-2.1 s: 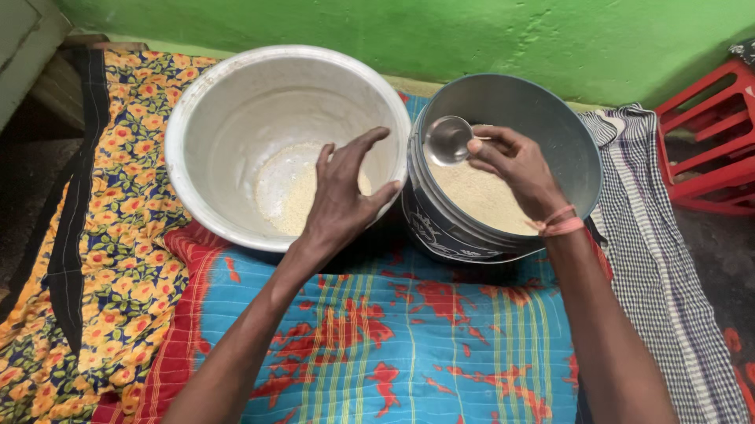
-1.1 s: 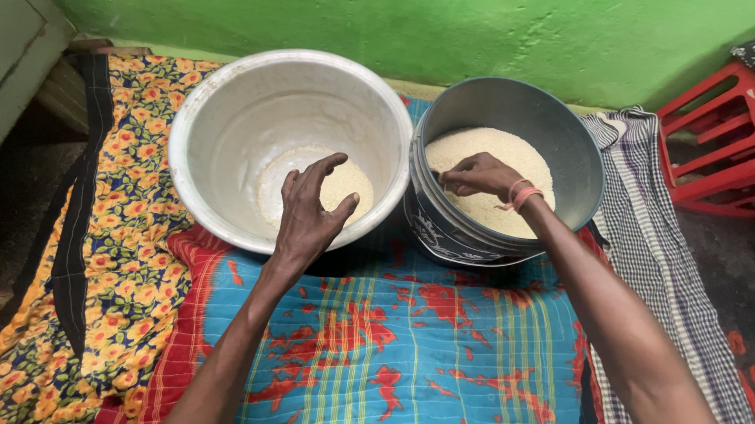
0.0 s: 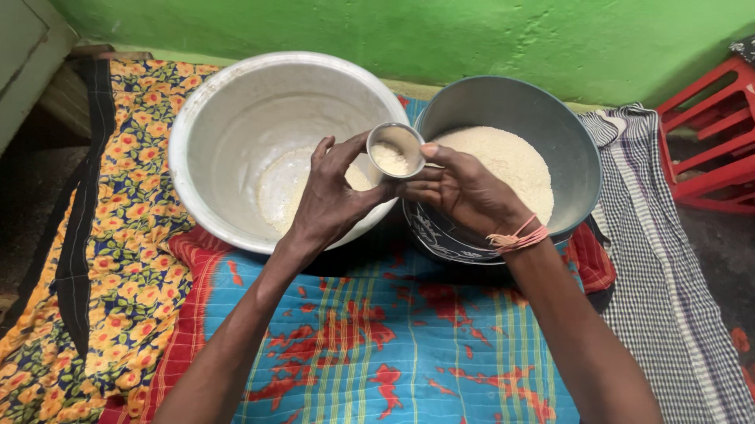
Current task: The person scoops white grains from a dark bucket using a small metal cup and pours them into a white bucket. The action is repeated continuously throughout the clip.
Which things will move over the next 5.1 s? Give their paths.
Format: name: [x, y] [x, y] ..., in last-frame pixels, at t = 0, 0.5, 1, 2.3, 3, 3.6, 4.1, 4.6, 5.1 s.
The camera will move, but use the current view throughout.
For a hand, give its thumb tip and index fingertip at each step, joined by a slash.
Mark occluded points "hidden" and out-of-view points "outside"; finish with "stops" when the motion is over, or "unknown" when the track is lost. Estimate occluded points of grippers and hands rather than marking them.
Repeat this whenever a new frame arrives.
small metal cup: [394, 152] [333, 146] [309, 146] [293, 138] [398, 159] [449, 168] [477, 160] [453, 189] [456, 173]
left hand: [401, 193]/[384, 136] [342, 182]/[323, 126] [305, 172]/[303, 121] [275, 150]/[298, 114] [405, 194]/[390, 138] [436, 201]/[433, 143] [361, 191]/[350, 151] [355, 195]/[343, 157] [363, 193]/[355, 158]
right hand: [429, 148]/[405, 153] [447, 159]/[443, 149] [451, 179]/[457, 170] [448, 180]/[455, 173] [463, 171]/[453, 161] [486, 167]/[461, 154] [472, 169]/[491, 157] [447, 200]/[460, 182] [476, 161]/[472, 172]

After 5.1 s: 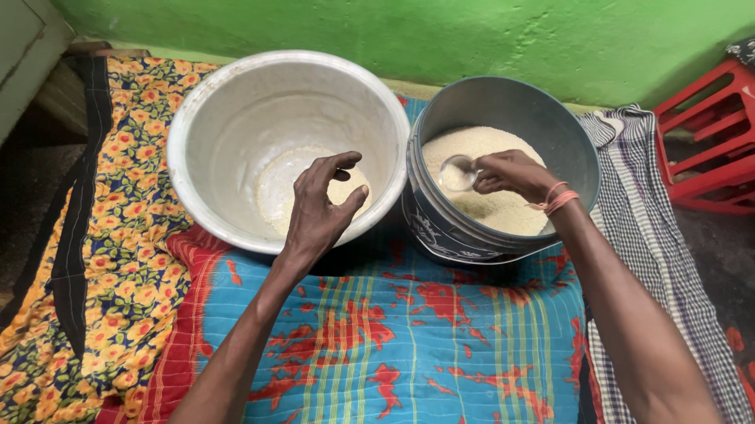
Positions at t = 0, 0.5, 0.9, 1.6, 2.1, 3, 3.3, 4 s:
small metal cup: [458, 173] [454, 150] [394, 154] [319, 152] [303, 146] [298, 132] [300, 131] [437, 178]
left hand: [366, 193]/[357, 157] [397, 188]/[393, 149] [394, 193]/[383, 136] [312, 178]/[313, 129] [294, 166]/[308, 125] [281, 147]/[303, 111] [291, 154]/[304, 109] [436, 208]/[427, 150]
right hand: [477, 161]/[473, 172] [489, 145]/[459, 149] [429, 148]/[403, 153] [451, 174]/[465, 155] [449, 177]/[461, 163] [451, 178]/[463, 165] [462, 172]/[467, 162] [468, 178]/[445, 167]

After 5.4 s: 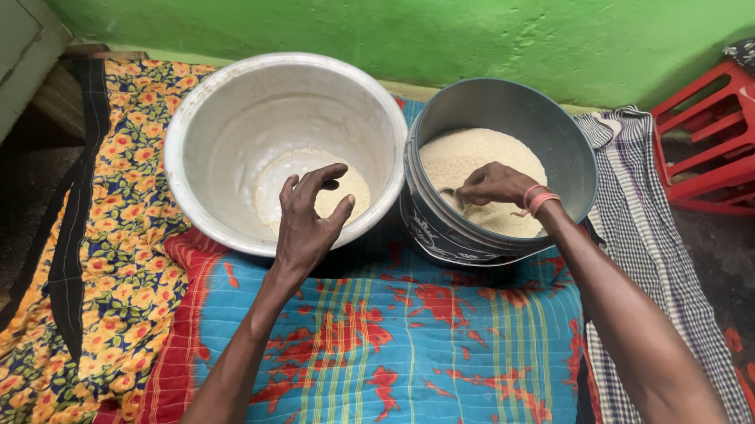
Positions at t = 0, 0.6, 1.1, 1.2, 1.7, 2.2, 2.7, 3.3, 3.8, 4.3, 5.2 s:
small metal cup: [452, 198] [469, 151] [402, 153] [395, 158] [336, 150] [307, 145] [299, 140] [301, 133] [402, 162] [431, 180] [465, 200]
left hand: [352, 203]/[343, 170] [387, 195]/[383, 161] [404, 192]/[387, 138] [399, 199]/[382, 141] [336, 179]/[323, 129] [296, 168]/[307, 125] [285, 163]/[302, 120] [287, 153]/[303, 112] [408, 196]/[393, 140] [430, 212]/[420, 153] [373, 203]/[361, 161]
right hand: [459, 195]/[466, 198] [495, 142]/[470, 148] [436, 148]/[408, 154] [430, 153]/[400, 159] [457, 169]/[466, 156] [458, 182]/[472, 171] [460, 182]/[473, 173] [466, 178]/[477, 169] [476, 167]/[463, 158] [466, 177]/[443, 167] [470, 208]/[479, 197]

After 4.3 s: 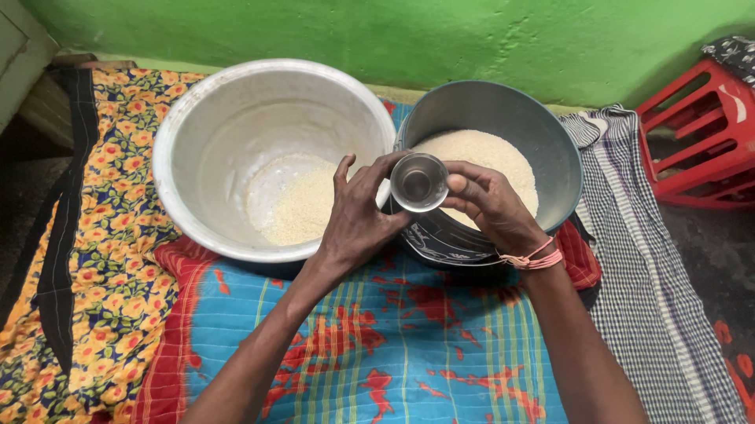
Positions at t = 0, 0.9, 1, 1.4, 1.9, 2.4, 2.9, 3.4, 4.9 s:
small metal cup: [419, 183] [455, 202] [456, 205] [445, 198] [453, 155] [396, 156] [327, 140] [287, 145] [293, 136]
left hand: [419, 213]/[408, 156] [362, 206]/[350, 165] [362, 208]/[349, 165] [361, 207]/[350, 165] [379, 199]/[369, 157] [399, 200]/[382, 148] [329, 175]/[311, 124] [279, 170]/[277, 125] [287, 164]/[279, 110]
right hand: [453, 178]/[431, 169] [460, 209]/[469, 198] [453, 218]/[461, 198] [462, 187]/[461, 189] [482, 146]/[459, 150] [432, 152]/[402, 155] [432, 165]/[435, 153] [433, 175]/[443, 163] [440, 172]/[445, 163]

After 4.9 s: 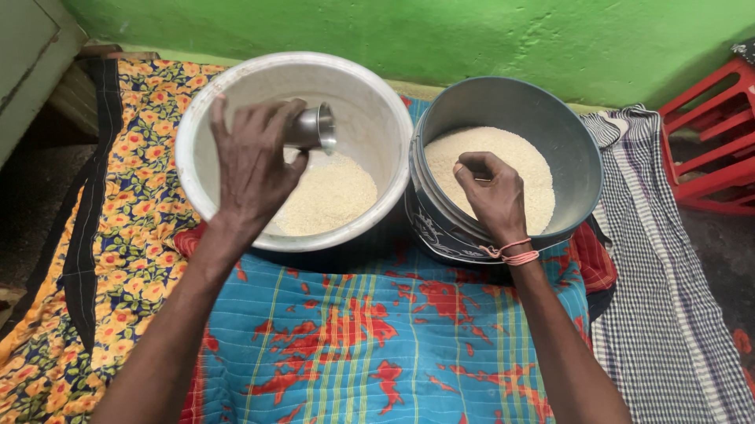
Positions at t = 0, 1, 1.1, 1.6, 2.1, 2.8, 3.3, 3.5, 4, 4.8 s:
small metal cup: [311, 128] [462, 141] [465, 142] [484, 155] [451, 185] [471, 144] [397, 148] [385, 152] [332, 146] [303, 142]
left hand: [305, 155]/[299, 102] [392, 186]/[383, 143] [364, 183]/[354, 145] [333, 186]/[322, 154] [338, 189]/[327, 156] [386, 187]/[379, 151] [399, 188]/[385, 130] [385, 190]/[372, 131] [334, 178]/[324, 127] [294, 164]/[304, 121]
right hand: [458, 169]/[463, 160] [491, 143]/[477, 143] [488, 141]/[487, 141] [474, 158]/[498, 142] [445, 187]/[451, 181] [502, 135]/[480, 135] [431, 143]/[405, 148] [421, 147]/[395, 156] [462, 163]/[469, 150] [464, 171]/[474, 161]

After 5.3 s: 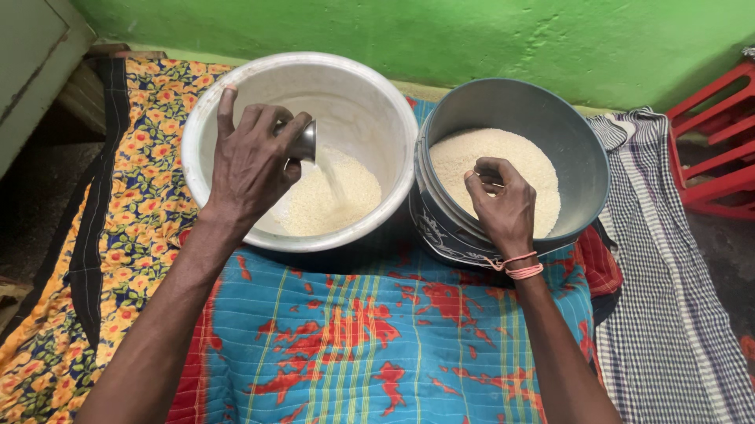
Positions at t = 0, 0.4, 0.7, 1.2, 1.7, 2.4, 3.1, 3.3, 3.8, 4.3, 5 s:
small metal cup: [301, 140] [300, 137] [303, 138] [428, 162] [468, 147] [471, 179] [464, 181] [473, 169] [433, 139] [365, 142] [318, 140]
left hand: [290, 163]/[307, 121] [281, 157]/[306, 117] [282, 154]/[309, 116] [424, 195]/[417, 138] [422, 187]/[407, 141] [358, 199]/[346, 164] [368, 198]/[359, 164] [378, 196]/[371, 160] [414, 186]/[400, 132] [377, 180]/[358, 120] [313, 162]/[320, 115]
right hand: [470, 174]/[480, 164] [469, 174]/[479, 164] [470, 175]/[478, 165] [475, 173]/[454, 160] [492, 152]/[476, 142] [468, 191]/[479, 166] [478, 172]/[477, 185] [495, 161]/[480, 171] [462, 134]/[432, 140] [406, 137]/[384, 148] [465, 173]/[475, 162]

